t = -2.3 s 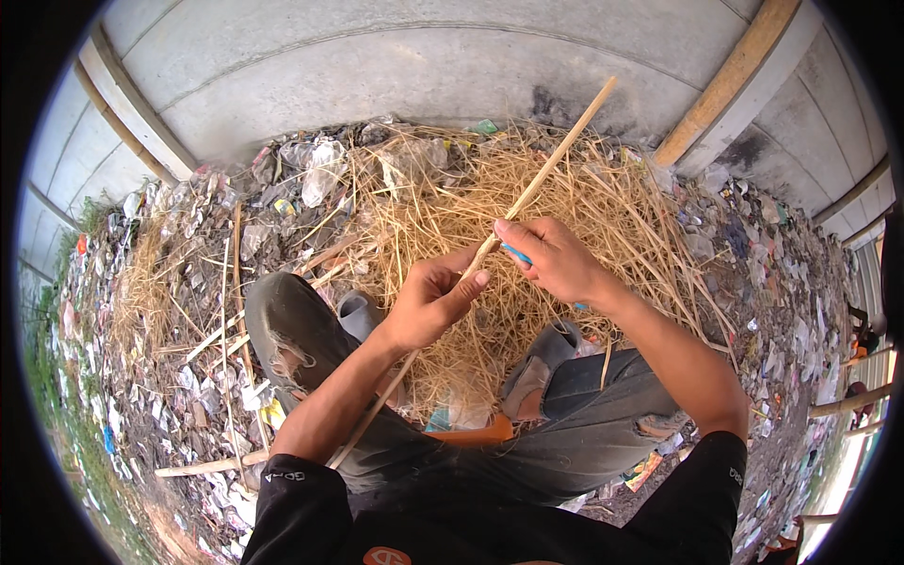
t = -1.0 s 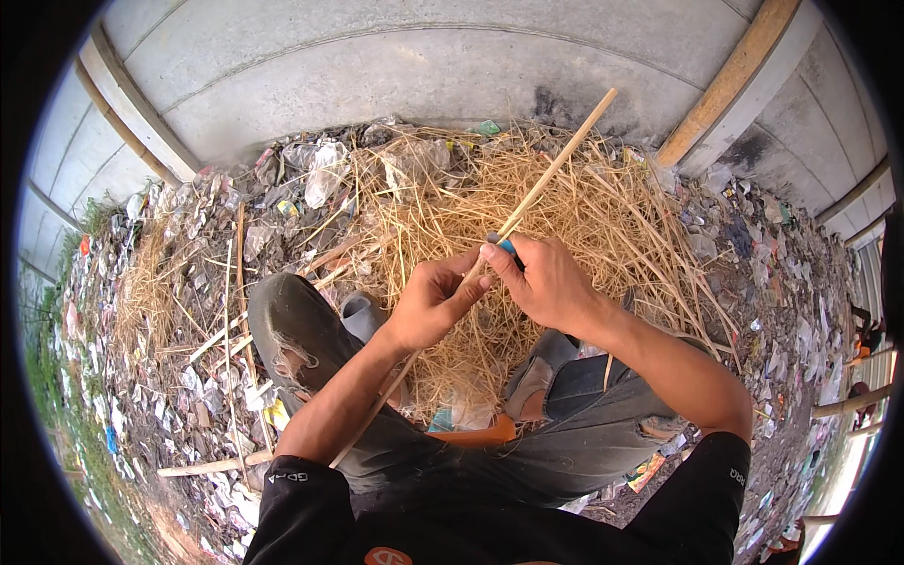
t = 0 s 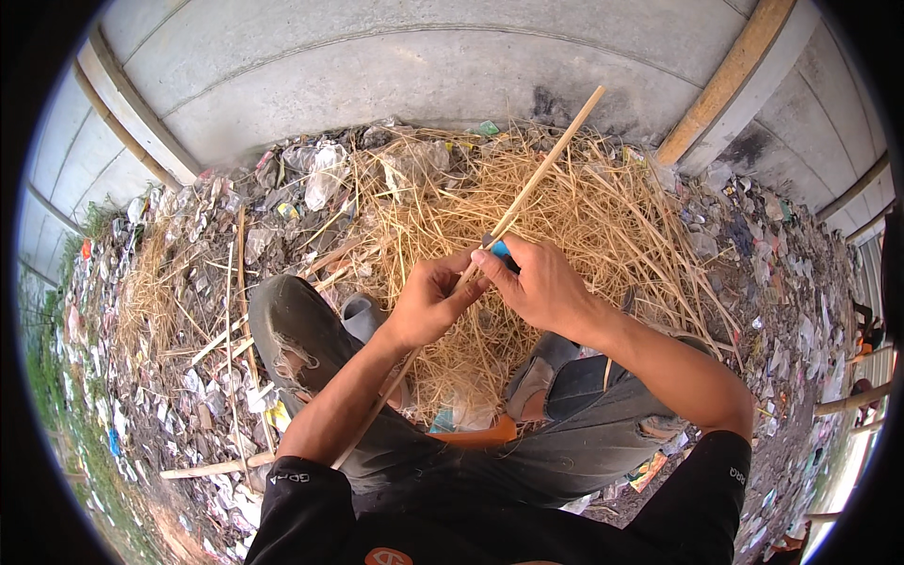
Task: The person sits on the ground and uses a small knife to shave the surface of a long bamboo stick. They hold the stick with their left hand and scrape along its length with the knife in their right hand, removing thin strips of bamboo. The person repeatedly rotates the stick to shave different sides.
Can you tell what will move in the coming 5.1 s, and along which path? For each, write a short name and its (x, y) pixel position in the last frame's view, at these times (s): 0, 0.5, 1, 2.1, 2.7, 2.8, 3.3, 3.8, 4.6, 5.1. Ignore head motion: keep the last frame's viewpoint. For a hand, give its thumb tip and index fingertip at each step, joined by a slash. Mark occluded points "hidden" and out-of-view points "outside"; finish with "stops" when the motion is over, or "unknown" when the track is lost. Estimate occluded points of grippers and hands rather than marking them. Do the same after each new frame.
long thin bamboo stick: (470, 270) (461, 269) (469, 266) (463, 266) (475, 271) (470, 267) (463, 290) (468, 258) (463, 271) (480, 279)
blue utility knife: (508, 257) (534, 281) (524, 230) (496, 273) (588, 193) (538, 231) (638, 131) (500, 269) (556, 196) (648, 159)
left hand: (481, 283)/(491, 266) (481, 283)/(489, 248) (482, 273)/(495, 251) (477, 272)/(488, 247) (482, 289)/(492, 256) (481, 284)/(491, 251) (469, 297)/(477, 267) (475, 274)/(492, 251) (466, 294)/(481, 266) (466, 315)/(484, 290)
right hand: (476, 265)/(498, 267) (501, 250)/(523, 290) (509, 230)/(524, 247) (479, 273)/(500, 275) (566, 186)/(578, 201) (518, 234)/(537, 242) (615, 134)/(616, 155) (485, 273)/(505, 269) (538, 195)/(551, 207) (641, 154)/(634, 168)

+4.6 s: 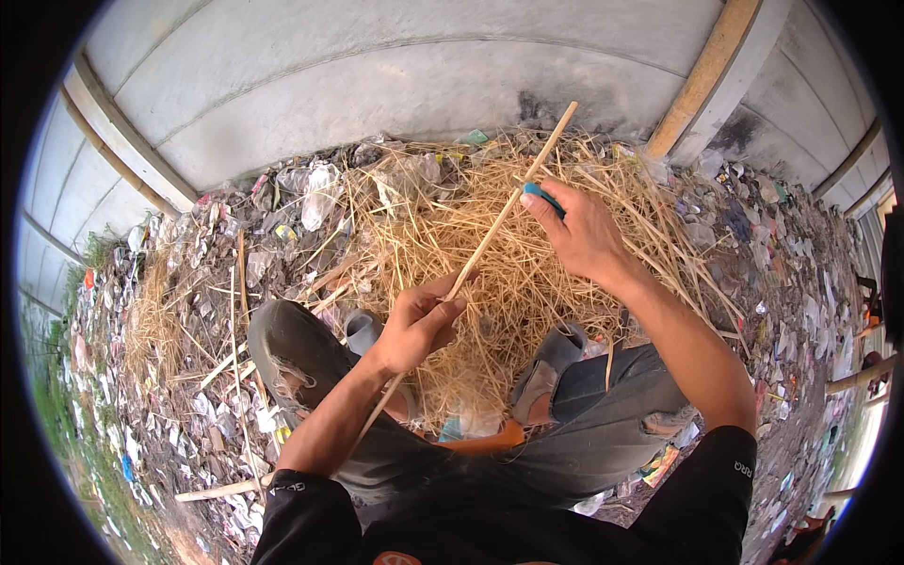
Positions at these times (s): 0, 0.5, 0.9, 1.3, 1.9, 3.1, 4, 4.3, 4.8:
long thin bamboo stick: (459, 281) (476, 288) (473, 285) (463, 273) (463, 281) (460, 281) (460, 279) (461, 281) (465, 287)
blue utility knife: (547, 201) (637, 156) (584, 187) (529, 197) (519, 283) (500, 251) (509, 273) (505, 260) (519, 292)
left hand: (463, 304)/(477, 275) (464, 324)/(482, 298) (468, 314)/(483, 287) (467, 293)/(481, 270) (470, 296)/(484, 269) (472, 291)/(479, 258) (470, 291)/(479, 258) (474, 291)/(483, 258) (477, 298)/(488, 266)
right hand: (528, 201)/(543, 212) (628, 152)/(623, 166) (561, 185)/(568, 206) (507, 210)/(523, 248) (485, 253)/(520, 296) (478, 248)/(511, 290) (474, 253)/(513, 297) (475, 261)/(515, 291) (480, 260)/(529, 294)

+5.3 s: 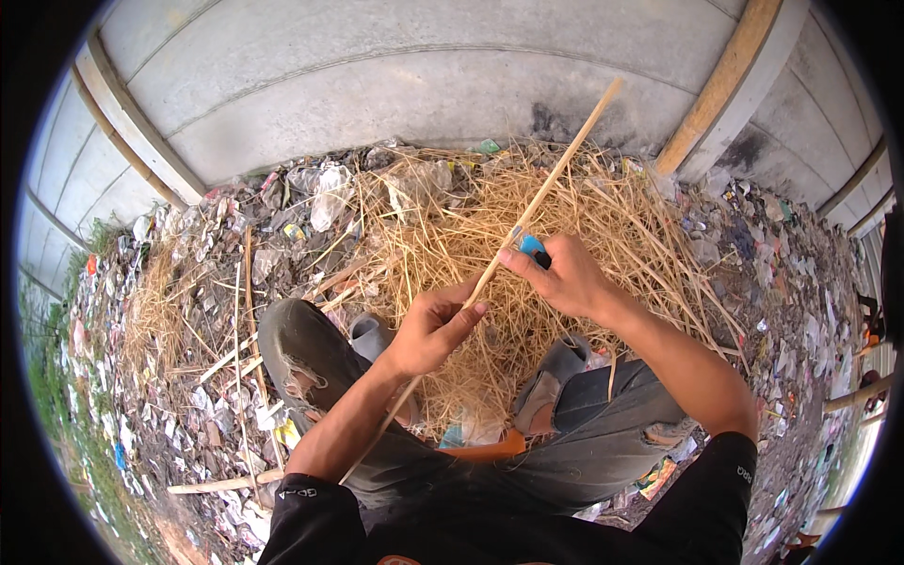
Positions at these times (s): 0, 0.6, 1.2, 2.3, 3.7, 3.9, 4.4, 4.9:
long thin bamboo stick: (482, 281) (485, 279) (486, 280) (483, 273) (465, 271) (461, 269) (477, 267) (478, 281)
blue utility knife: (537, 251) (539, 250) (545, 304) (506, 259) (507, 293) (534, 247) (506, 286) (557, 206)
left hand: (484, 307)/(492, 275) (483, 308)/(498, 285) (474, 297)/(493, 278) (480, 289)/(497, 272) (482, 284)/(478, 291) (475, 286)/(466, 298) (480, 299)/(492, 270) (465, 314)/(482, 281)
right hand: (503, 255)/(547, 289) (515, 250)/(553, 287) (507, 279)/(560, 319) (507, 250)/(524, 272) (502, 294)/(514, 297) (526, 257)/(539, 271) (492, 290)/(517, 293) (517, 235)/(542, 246)

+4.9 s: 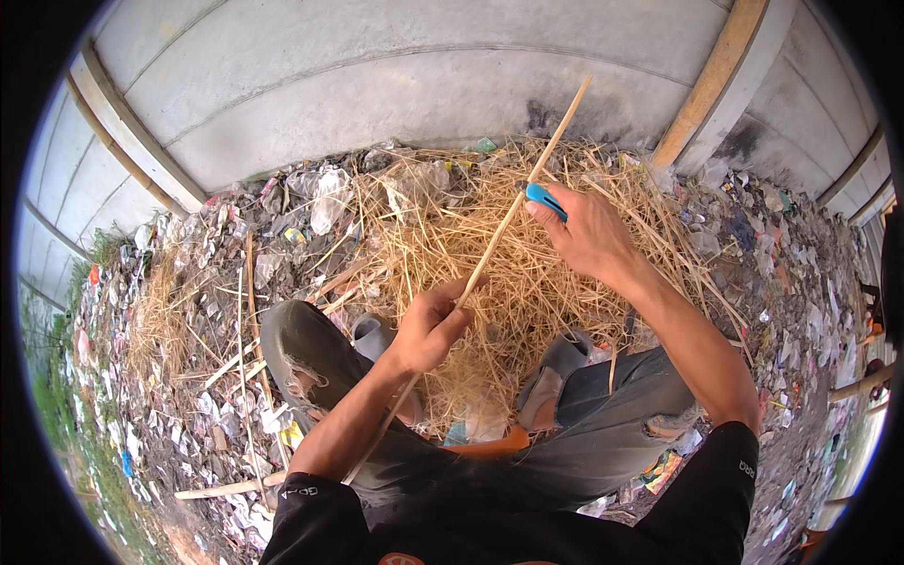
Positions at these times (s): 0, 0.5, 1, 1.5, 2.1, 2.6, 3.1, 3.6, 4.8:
blue utility knife: (548, 202) (548, 193) (622, 162) (566, 213) (505, 269) (512, 265) (618, 177) (537, 219) (505, 286)
left hand: (461, 312)/(478, 278) (458, 318)/(470, 283) (466, 332)/(471, 296) (479, 318)/(495, 290) (470, 298)/(479, 286) (475, 308)/(482, 292) (465, 329)/(472, 319) (458, 320)/(459, 296) (466, 317)/(471, 314)
right hand: (509, 232)/(535, 242) (539, 200)/(552, 213) (596, 161)/(602, 185) (532, 211)/(541, 226) (486, 273)/(522, 288) (503, 257)/(534, 274) (606, 172)/(623, 212) (535, 210)/(561, 243) (493, 292)/(520, 300)

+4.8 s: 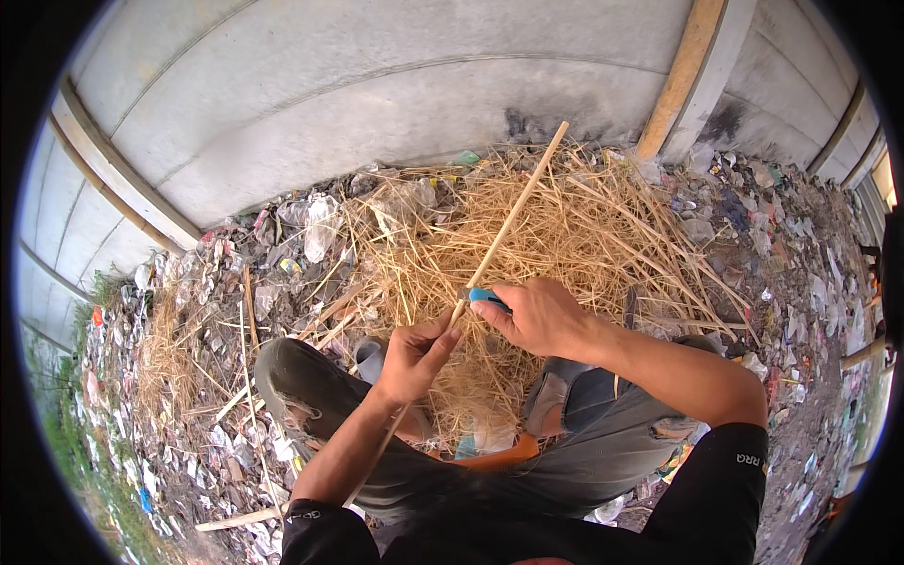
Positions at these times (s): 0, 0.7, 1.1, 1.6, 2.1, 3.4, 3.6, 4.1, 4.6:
long thin bamboo stick: (458, 309) (450, 310) (447, 304) (453, 319) (468, 345) (454, 321) (453, 330) (468, 346) (467, 340)
blue utility knife: (492, 299) (614, 170) (480, 283) (569, 195) (601, 163) (485, 305) (512, 240) (600, 162) (595, 197)
left hand: (456, 334)/(462, 329) (448, 336)/(460, 315) (447, 329)/(450, 303) (439, 344)/(460, 327) (451, 368)/(474, 354) (459, 340)/(467, 318) (454, 352)/(463, 336) (454, 379)/(462, 364) (452, 380)/(461, 367)
right hand: (479, 307)/(509, 311) (607, 161)/(616, 196) (469, 281)/(506, 292) (560, 196)/(583, 230) (588, 156)/(607, 197) (472, 308)/(508, 318) (496, 249)/(527, 274) (588, 150)/(607, 195) (556, 184)/(560, 207)

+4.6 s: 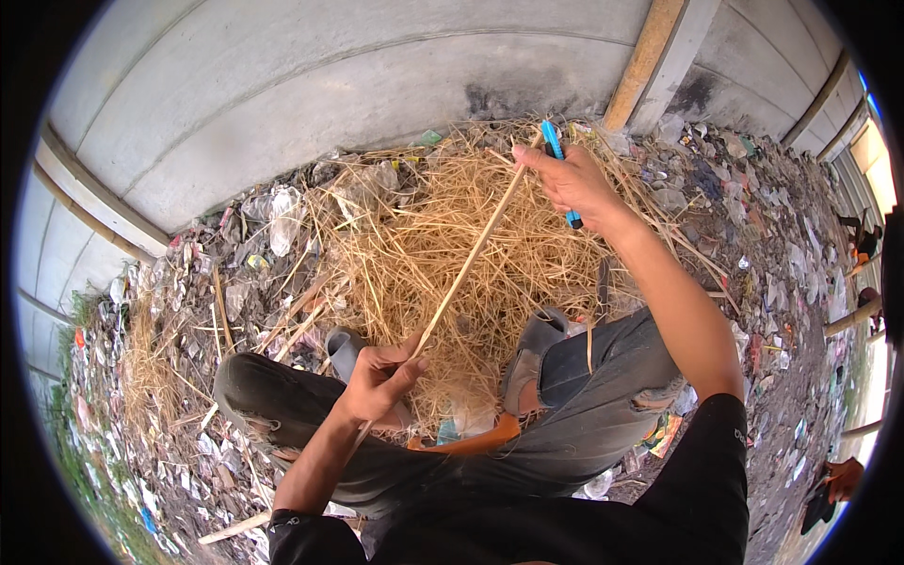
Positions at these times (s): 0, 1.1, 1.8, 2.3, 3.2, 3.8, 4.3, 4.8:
long thin bamboo stick: (434, 322) (414, 312) (396, 309) (425, 318) (423, 307) (444, 285) (453, 253) (435, 242)
blue utility knife: (561, 167) (489, 213) (451, 238) (592, 155) (470, 245) (550, 183) (518, 193) (442, 307)
left hand: (422, 364)/(431, 351) (392, 333)/(422, 332) (385, 325)/(410, 321) (398, 354)/(427, 351) (404, 347)/(428, 334) (398, 373)/(418, 368) (417, 353)/(435, 331) (411, 329)/(426, 310)
right hand: (519, 154)/(524, 178) (437, 249)/(460, 252) (432, 245)/(472, 266) (571, 116)/(557, 147) (429, 270)/(446, 280) (503, 168)/(512, 184) (466, 197)/(478, 213) (428, 318)/(467, 316)

